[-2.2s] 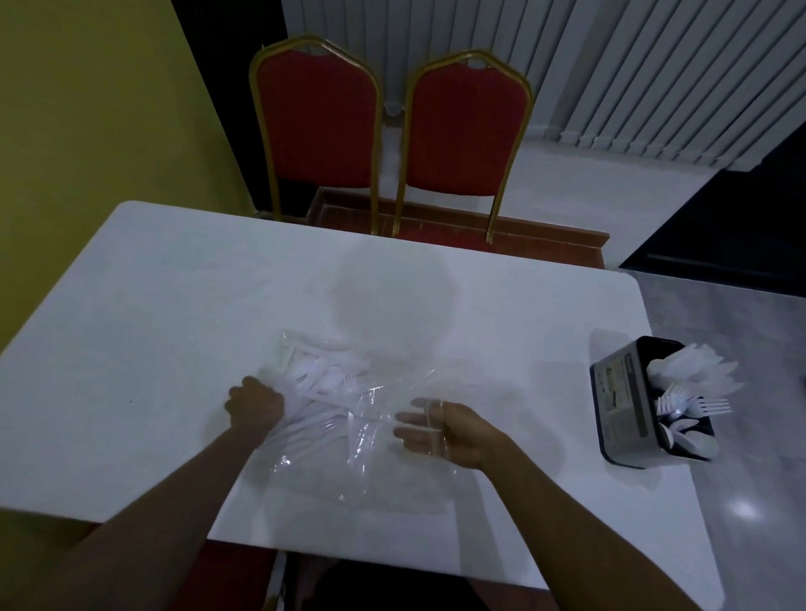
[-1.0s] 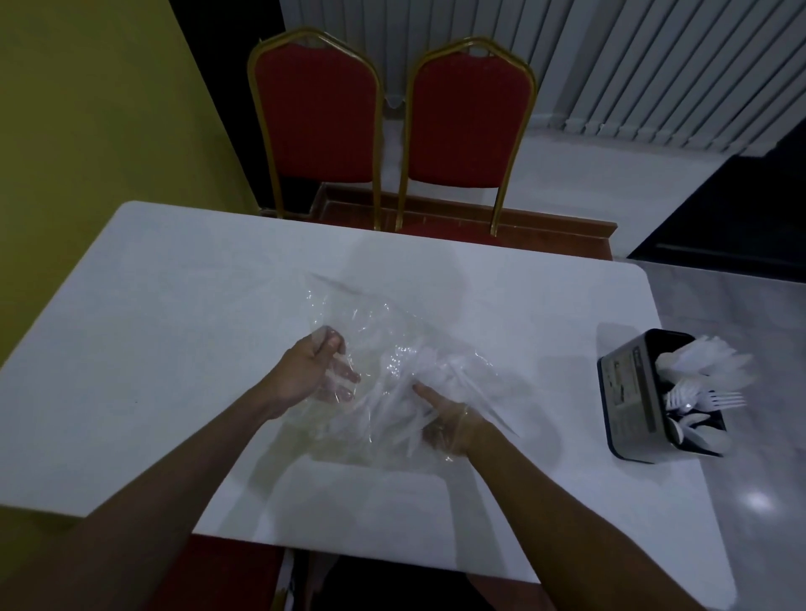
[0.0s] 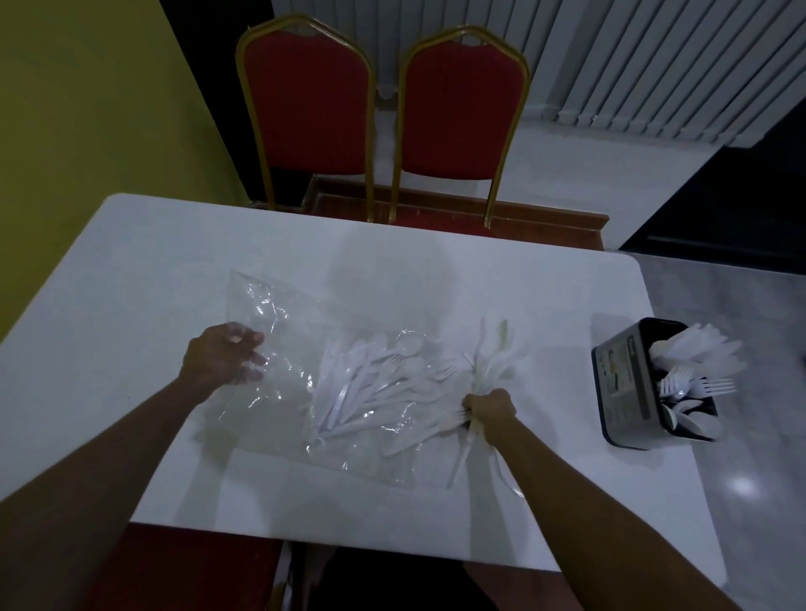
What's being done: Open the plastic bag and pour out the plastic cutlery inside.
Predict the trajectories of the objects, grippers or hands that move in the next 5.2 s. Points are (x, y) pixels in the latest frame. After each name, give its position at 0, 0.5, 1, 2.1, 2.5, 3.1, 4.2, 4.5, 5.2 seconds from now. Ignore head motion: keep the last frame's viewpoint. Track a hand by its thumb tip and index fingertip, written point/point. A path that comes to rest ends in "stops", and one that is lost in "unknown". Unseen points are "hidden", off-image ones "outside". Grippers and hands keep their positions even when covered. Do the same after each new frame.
clear plastic bag: (321, 384) (322, 384) (332, 373) (320, 365) (308, 374) (290, 378) (256, 379) (285, 388) (285, 401)
pile of white plastic cutlery: (403, 384) (398, 383) (396, 384) (419, 388) (435, 385) (449, 381) (454, 388) stops
left hand: (264, 340)/(257, 343) (289, 365)/(258, 355) (300, 352)/(294, 353) (336, 343)/(325, 327) (314, 339)/(307, 340) (293, 343)/(289, 342) (226, 351)/(169, 320) (265, 376)/(270, 319) (326, 388)/(311, 362)
right hand: (461, 402)/(473, 408) (450, 392)/(466, 377) (390, 410)/(388, 414) (414, 397)/(428, 404) (402, 392)/(409, 413) (353, 417)/(334, 393) (416, 438)/(395, 405) (405, 435)/(399, 394) (400, 432)/(397, 396)

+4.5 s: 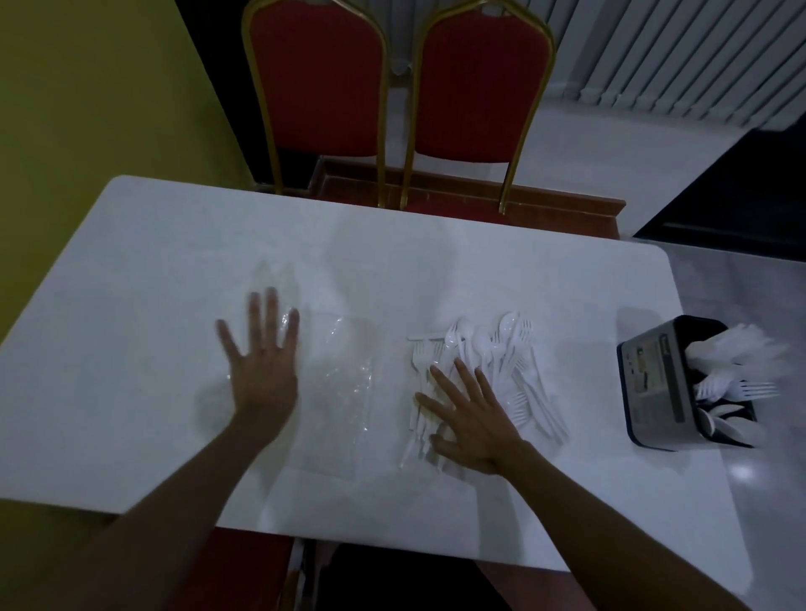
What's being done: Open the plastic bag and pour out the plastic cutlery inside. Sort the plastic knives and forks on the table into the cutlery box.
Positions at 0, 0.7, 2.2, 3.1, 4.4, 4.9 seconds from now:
clear plastic bag: (302, 384) (302, 398) (253, 372) (255, 344) (268, 342) (268, 342)
left hand: (281, 371)/(285, 313) (343, 384)/(327, 356) (314, 392)/(292, 344) (287, 384)/(284, 364) (443, 357)/(438, 357) (437, 366)/(421, 354)
right hand: (425, 433)/(419, 391) (420, 430)/(416, 392) (428, 417)/(420, 375) (427, 418)/(422, 378) (507, 393)/(509, 359) (547, 384)/(552, 369)

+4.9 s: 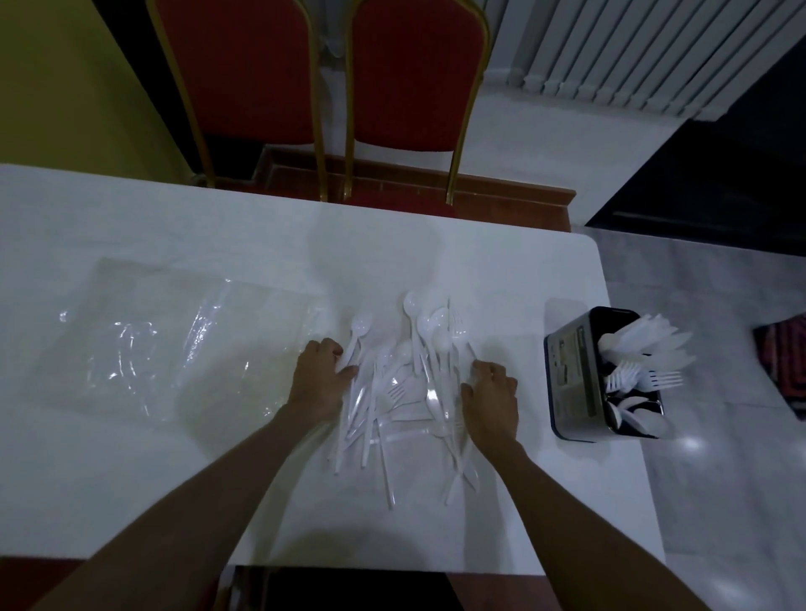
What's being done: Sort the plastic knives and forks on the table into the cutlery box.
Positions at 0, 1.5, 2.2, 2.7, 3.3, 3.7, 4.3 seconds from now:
bunch of white plastic knives: hidden (488, 369) (473, 382) (502, 363) (505, 364) (503, 365) (514, 372)
left hand: (354, 369)/(339, 356) (455, 391)/(431, 393) (419, 386)/(403, 388) (423, 416)/(438, 401) (433, 418)/(445, 374) (421, 416)/(435, 392) (428, 375)/(453, 371)
right hand: (469, 382)/(477, 366) (478, 390)/(479, 396) (455, 403)/(468, 410) (498, 373)/(503, 385) (501, 378)/(509, 393) (499, 374)/(507, 388) (512, 377)/(522, 393)

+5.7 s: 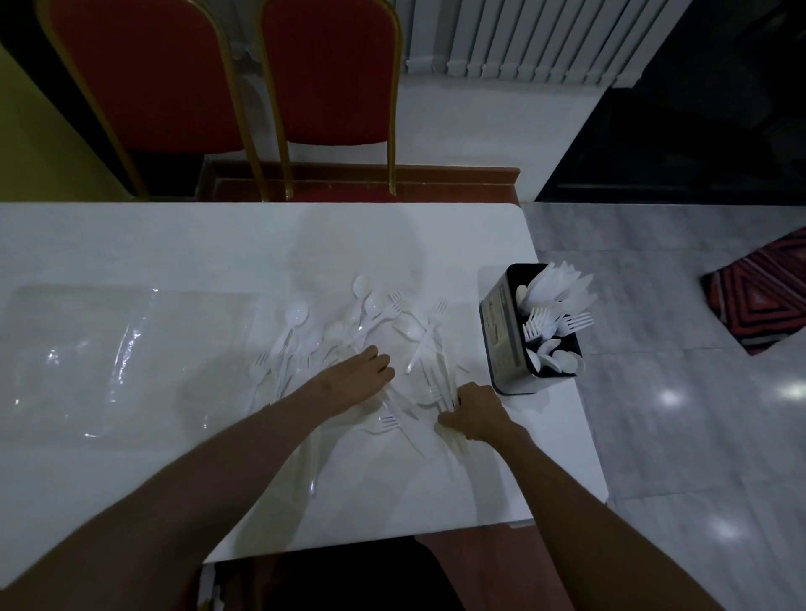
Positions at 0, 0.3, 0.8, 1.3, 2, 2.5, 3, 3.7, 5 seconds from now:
bunch of white plastic knives: (447, 397) (452, 395) (458, 382) (449, 365) (632, 250) (571, 267) (564, 267) (546, 285) (546, 285)
few white plastic knives: hidden (393, 409) (380, 378) (367, 320) (454, 225) (533, 250) (543, 275) (537, 283) (537, 283)
left hand: (333, 390)/(356, 387) (328, 409)/(347, 404) (353, 358)/(365, 358) (364, 331)/(356, 338) (476, 248)/(476, 244) (538, 276)/(521, 287) (528, 299)/(527, 286) (471, 288)/(476, 284) (339, 377)/(334, 379)
right hand: (434, 418)/(454, 415) (441, 418)/(455, 415) (456, 402)/(464, 408) (437, 390)/(445, 382) (587, 253)/(594, 274) (543, 296)/(582, 304) (553, 302)/(564, 278) (544, 248)/(545, 244) (423, 366)/(429, 355)

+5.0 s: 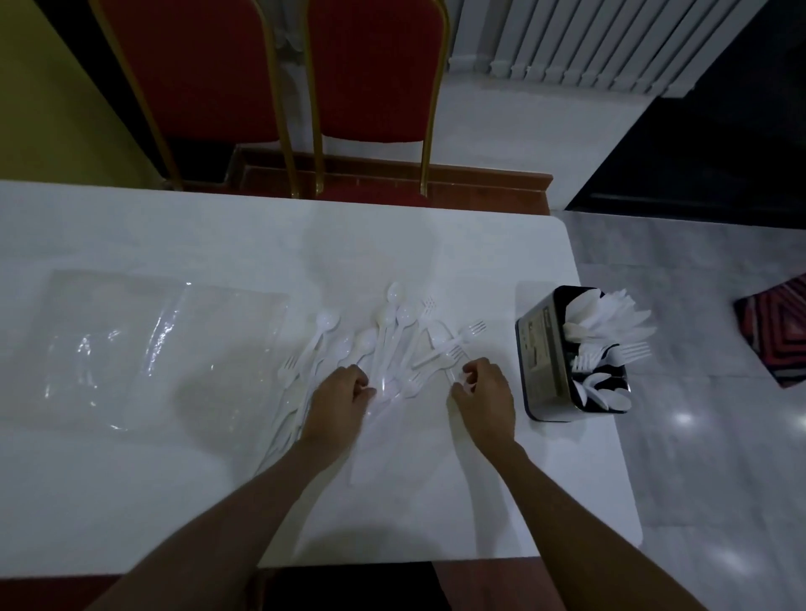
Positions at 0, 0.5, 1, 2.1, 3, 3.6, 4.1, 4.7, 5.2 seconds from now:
few white plastic knives: hidden hidden hidden (348, 425) (290, 390) (291, 390) (288, 382) (284, 375) (294, 361)
bunch of white plastic knives: hidden hidden hidden hidden (392, 417) (380, 401) (402, 372) (354, 389) (392, 329)
left hand: (371, 389)/(365, 390) (339, 426)/(318, 418) (329, 446)/(316, 453) (349, 434)/(339, 433) (296, 402)/(283, 409) (297, 399)/(286, 408) (293, 393)/(282, 400) (289, 389)/(281, 397) (300, 376)/(294, 386)
right hand: (456, 384)/(463, 373) (408, 406)/(406, 397) (392, 422)/(385, 408) (395, 400)/(410, 410) (393, 400)/(390, 396) (369, 382)/(393, 394) (410, 360)/(419, 356) (370, 381)/(361, 362) (382, 343)/(387, 342)

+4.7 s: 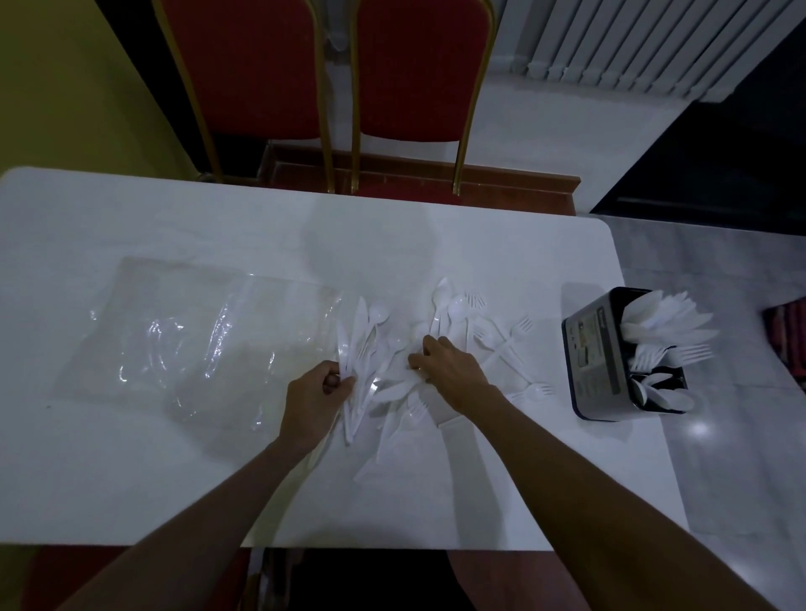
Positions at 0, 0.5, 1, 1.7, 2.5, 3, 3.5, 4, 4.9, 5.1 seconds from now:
pile of white plastic cutlery: (422, 353) (422, 353) (422, 353) (422, 353) (422, 353) (422, 353) (422, 353) (422, 353) (405, 362) (405, 362)
few white plastic knives: (349, 365) (359, 352) (462, 278) (638, 270) (649, 309) (656, 316) stops
bunch of white plastic knives: (409, 382) (453, 324) (562, 296) (771, 282) (703, 310) (699, 321) (675, 321) stops
left hand: (350, 379)/(344, 387) (362, 367)/(357, 376) (469, 299)/(471, 294) (653, 287)/(655, 284) (651, 305)/(642, 311) (650, 306)/(650, 308) (633, 317)/(649, 301) (479, 314)/(497, 296) (306, 391)/(306, 357) (305, 405)/(303, 384)
right hand: (424, 375)/(414, 357) (440, 338)/(445, 337) (561, 288)/(568, 292) (722, 287)/(734, 306) (676, 317)/(690, 318) (702, 306)/(717, 319) (708, 311)/(688, 301) (560, 323)/(542, 300) (410, 412)/(399, 375) (403, 412)/(402, 379)

